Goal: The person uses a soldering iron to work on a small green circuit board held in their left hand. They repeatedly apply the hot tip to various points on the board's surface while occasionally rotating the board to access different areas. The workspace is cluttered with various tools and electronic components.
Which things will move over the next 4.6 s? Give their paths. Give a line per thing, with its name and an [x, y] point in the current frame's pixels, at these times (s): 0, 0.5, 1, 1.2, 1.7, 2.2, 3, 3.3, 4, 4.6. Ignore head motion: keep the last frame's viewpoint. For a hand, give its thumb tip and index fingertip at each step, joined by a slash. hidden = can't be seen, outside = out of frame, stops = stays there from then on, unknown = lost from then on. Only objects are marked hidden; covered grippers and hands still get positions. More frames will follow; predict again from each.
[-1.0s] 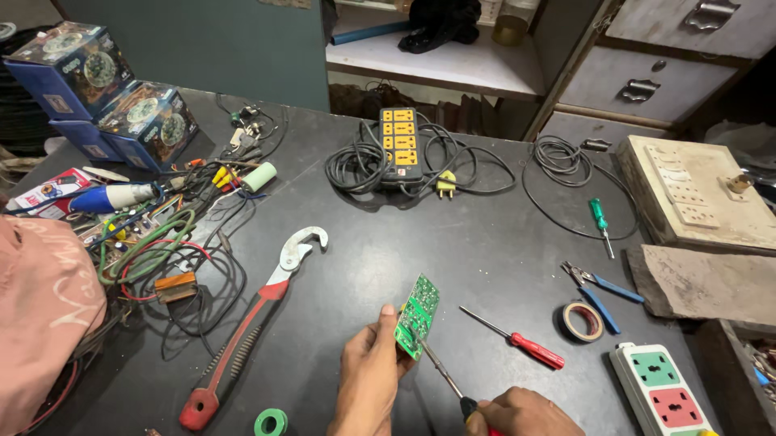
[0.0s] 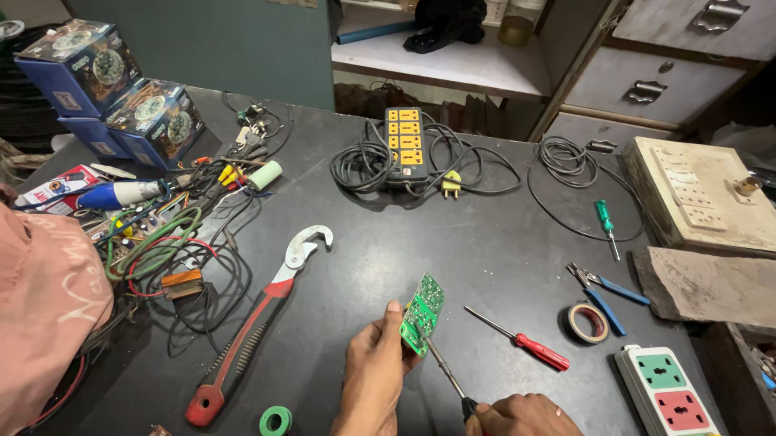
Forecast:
soldering iron with red and yellow handle: [468, 405] [486, 397] [473, 403] [479, 398] [488, 391] [501, 379] [483, 395] [476, 397] [483, 394] [471, 403]
right hand: [478, 412]/[486, 419] [490, 404]/[498, 394] [473, 399]/[484, 400] [496, 391]/[506, 415] [512, 384]/[520, 401] [530, 374]/[530, 395] [504, 393]/[509, 412] [476, 394]/[489, 392] [504, 385]/[514, 405] [472, 400]/[490, 407]

